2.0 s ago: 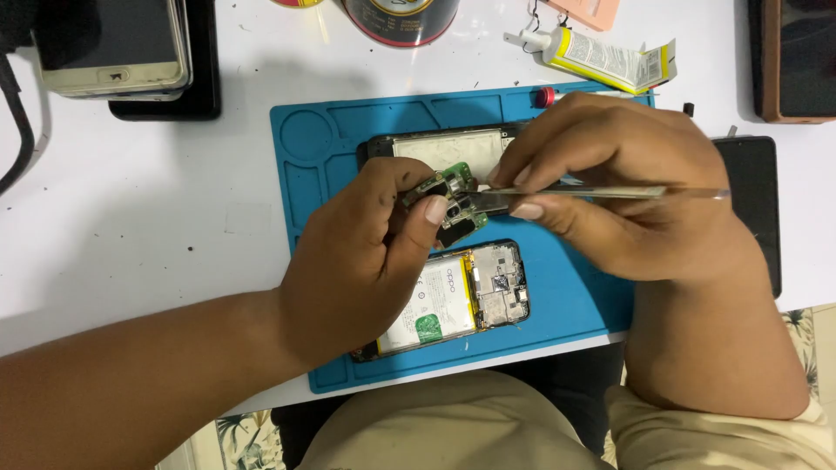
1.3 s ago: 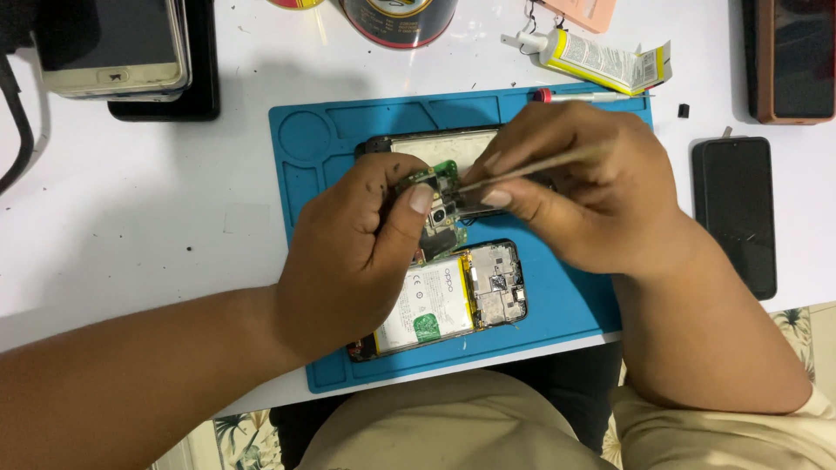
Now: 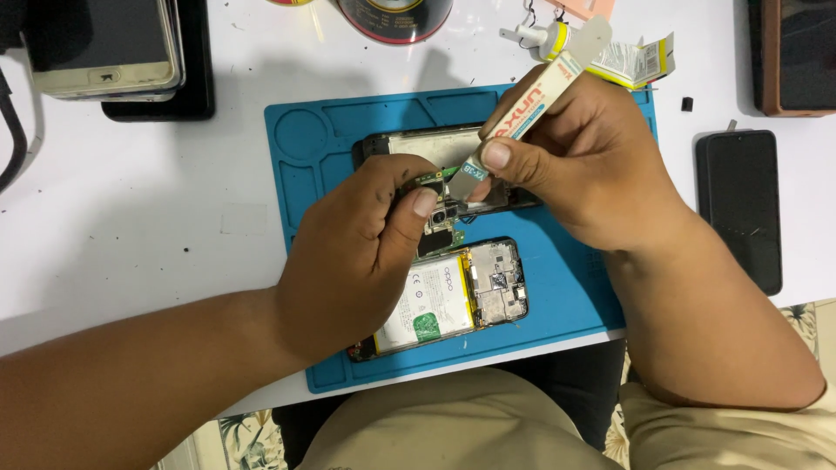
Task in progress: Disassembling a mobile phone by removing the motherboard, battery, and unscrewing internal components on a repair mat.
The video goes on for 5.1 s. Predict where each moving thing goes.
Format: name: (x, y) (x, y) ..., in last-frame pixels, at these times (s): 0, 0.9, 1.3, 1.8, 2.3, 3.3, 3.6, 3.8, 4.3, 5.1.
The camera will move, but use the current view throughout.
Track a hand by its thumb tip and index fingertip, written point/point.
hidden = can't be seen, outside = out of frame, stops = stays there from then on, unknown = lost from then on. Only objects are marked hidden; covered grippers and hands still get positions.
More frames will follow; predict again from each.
green phone motherboard: (438, 211) (435, 205) (435, 205) (435, 208) (431, 192) (439, 148) (442, 145) (441, 145) (430, 153) (441, 131)
flat metal pry tool: (529, 108) (545, 141) (544, 153) (525, 114) (529, 98) (532, 104) (547, 102) (575, 137) (564, 184) (589, 104)
small phone camera module: (440, 215) (436, 209) (437, 209) (436, 212) (438, 198) (445, 201) stops
left hand: (422, 198)/(433, 176) (417, 187)/(421, 186) (416, 188)/(421, 185) (419, 190)/(425, 174) (414, 178)/(422, 165) (371, 165)/(399, 161) (383, 172)/(400, 173) (367, 162)/(405, 146) (393, 180)/(399, 128) (411, 185)/(403, 139)
right hand: (485, 149)/(481, 159) (479, 176)/(479, 163) (476, 182)/(479, 164) (479, 155)/(479, 149) (484, 137)/(481, 122) (496, 131)/(505, 149) (501, 127)/(509, 149) (490, 148)/(499, 134) (495, 153)/(486, 148) (515, 125)/(501, 89)

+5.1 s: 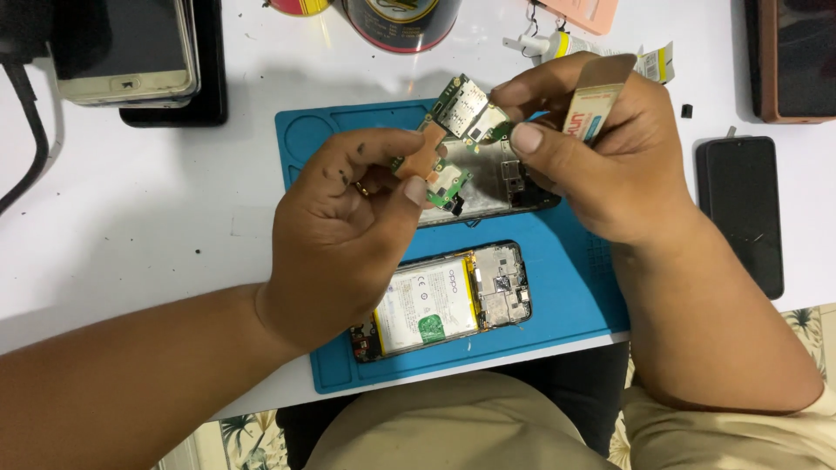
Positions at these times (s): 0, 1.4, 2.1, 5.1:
green phone motherboard: (448, 137) (460, 138) (460, 135) (493, 166)
flat metal pry tool: (590, 111) (560, 162) (570, 152) (558, 109)
left hand: (419, 189)/(411, 144) (438, 206)/(429, 166) (438, 205)/(416, 151) unknown
right hand: (519, 131)/(505, 96) (502, 164)/(495, 88) (480, 197)/(521, 29) (539, 122)/(548, 135)

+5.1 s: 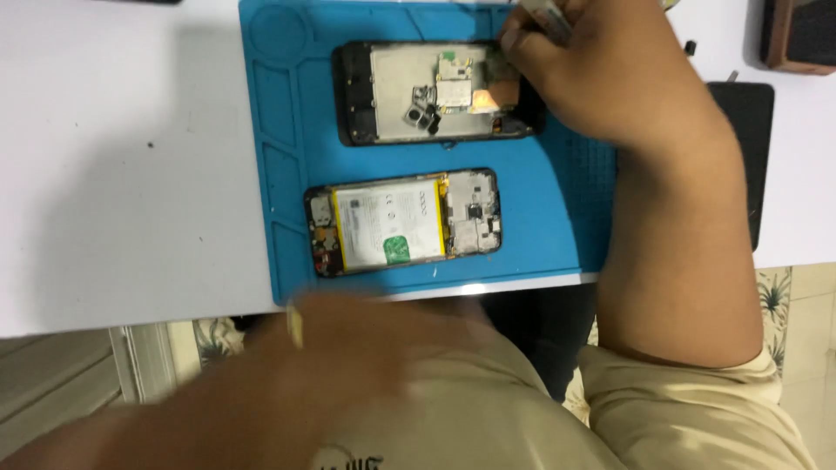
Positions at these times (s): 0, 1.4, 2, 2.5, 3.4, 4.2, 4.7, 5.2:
flat metal pry tool: (546, 18) (594, 132) (492, 229) (462, 252) (465, 224) (464, 269) (469, 274) (480, 267)
opened phone chassis with orange flex cables: (404, 222) (464, 236) (412, 179) (394, 193) (392, 188) (402, 191) stops
white and yellow OPPO battery: (389, 225) (460, 270) (421, 213) (403, 224) (400, 220) (409, 225) stops
right hand: (525, 34)/(533, 50) (528, 150)/(515, 143) (453, 206)/(472, 184) (461, 223)/(473, 218) (430, 215)/(472, 219) (464, 205)/(471, 219) (470, 207)/(475, 227) (470, 211)/(489, 234)

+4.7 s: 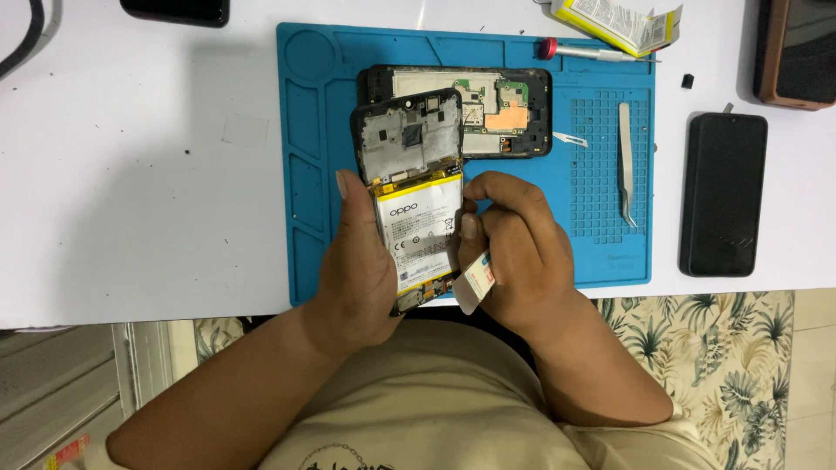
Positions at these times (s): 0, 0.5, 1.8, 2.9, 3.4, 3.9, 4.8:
flat metal pry tool: (478, 278) (489, 272) (539, 319) (674, 132) (654, 152) (503, 267) (588, 186)
opened phone chassis with orange flex cables: (415, 201) (417, 200) (406, 198) (404, 199) (403, 202) (395, 189) (441, 232)
white and yellow OPPO battery: (422, 232) (424, 232) (541, 240) (595, 159) (584, 151) stops
left hand: (346, 181)/(440, 185) (346, 176)/(430, 175) (331, 174)/(451, 163) (327, 173)/(450, 168) (324, 171)/(449, 168) (316, 176)/(438, 147) (394, 287)/(390, 182)
right hand: (481, 215)/(484, 235) (481, 219)/(497, 242) (562, 277)/(542, 266) (631, 150)/(638, 125) (623, 149)/(641, 138) (478, 262)/(498, 232) (548, 194)/(528, 176)

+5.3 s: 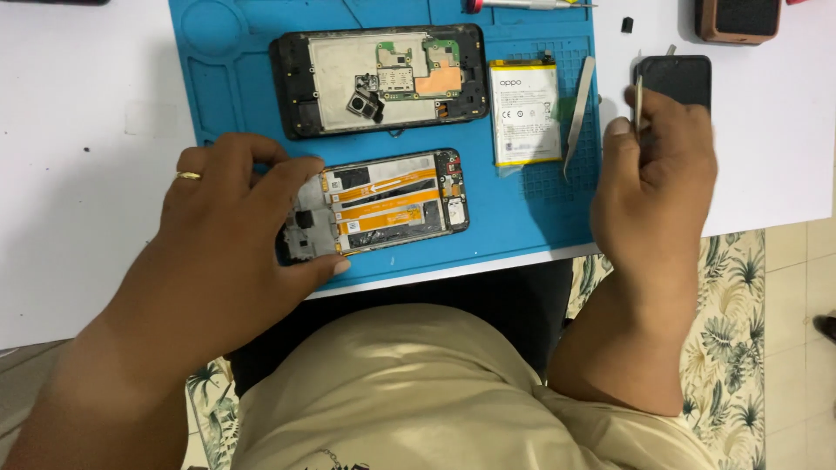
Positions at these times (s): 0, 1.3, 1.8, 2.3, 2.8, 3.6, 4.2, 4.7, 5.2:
flat metal pry tool: (639, 111) hidden (608, 110) stops
opened phone chassis with orange flex cables: (375, 206) (399, 206) (402, 200) (404, 199) stops
silver screwdriver with red cap: (525, 4) outside (528, 131) (507, 124) (451, 130) (467, 132) (463, 131) (465, 131) (454, 127)
left hand: (332, 271)/(316, 167) (369, 271)/(396, 200) (376, 260)/(393, 196) (374, 257)/(393, 196) (375, 256)/(390, 198) (377, 266)/(388, 198) (374, 260)/(387, 198) stops
right hand: (631, 127)/(627, 94) (551, 13)/(525, 9) (505, 152)/(585, 79) (481, 148)/(536, 79) (460, 143)/(453, 102) (459, 152)/(478, 100) (465, 148)/(471, 106) (435, 143)/(466, 105) (470, 139)/(459, 121)

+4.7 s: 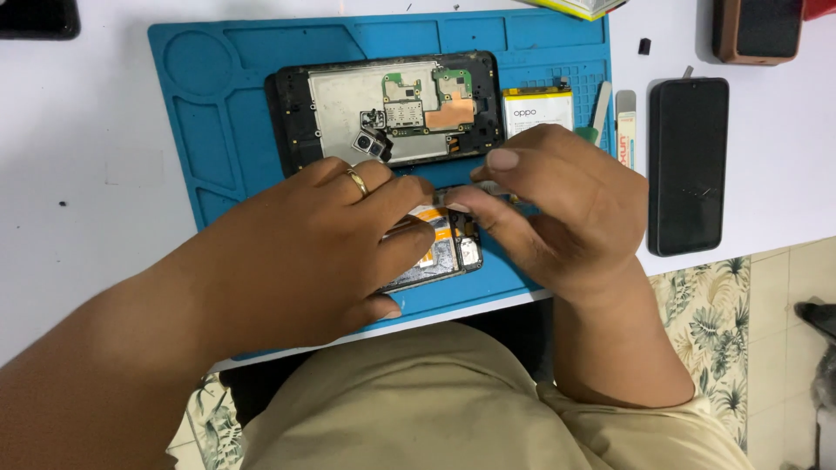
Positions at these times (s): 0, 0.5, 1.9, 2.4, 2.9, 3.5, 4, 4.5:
opened phone chassis with orange flex cables: (418, 245) (418, 243) (406, 260) (382, 222) (352, 222) (348, 216) (351, 242) (355, 249)
silver screwdriver with red cap: (489, 189) (479, 191) (656, 144) (533, 136) (493, 187) (487, 195) (433, 215) (425, 224)
left hand: (386, 309)/(403, 242) (385, 304)/(403, 243) (398, 286)/(396, 236) (401, 239)/(432, 153) (386, 252)/(427, 63) (380, 254)/(424, 66) (397, 267)/(399, 186) (373, 264)/(411, 169)
right hand: (453, 197)/(492, 166) (495, 201)/(487, 188) (658, 141)/(736, 148) (581, 151)/(582, 113) (506, 214)/(515, 202) (501, 234)/(501, 208) (469, 244)/(456, 203) (464, 255)/(433, 207)

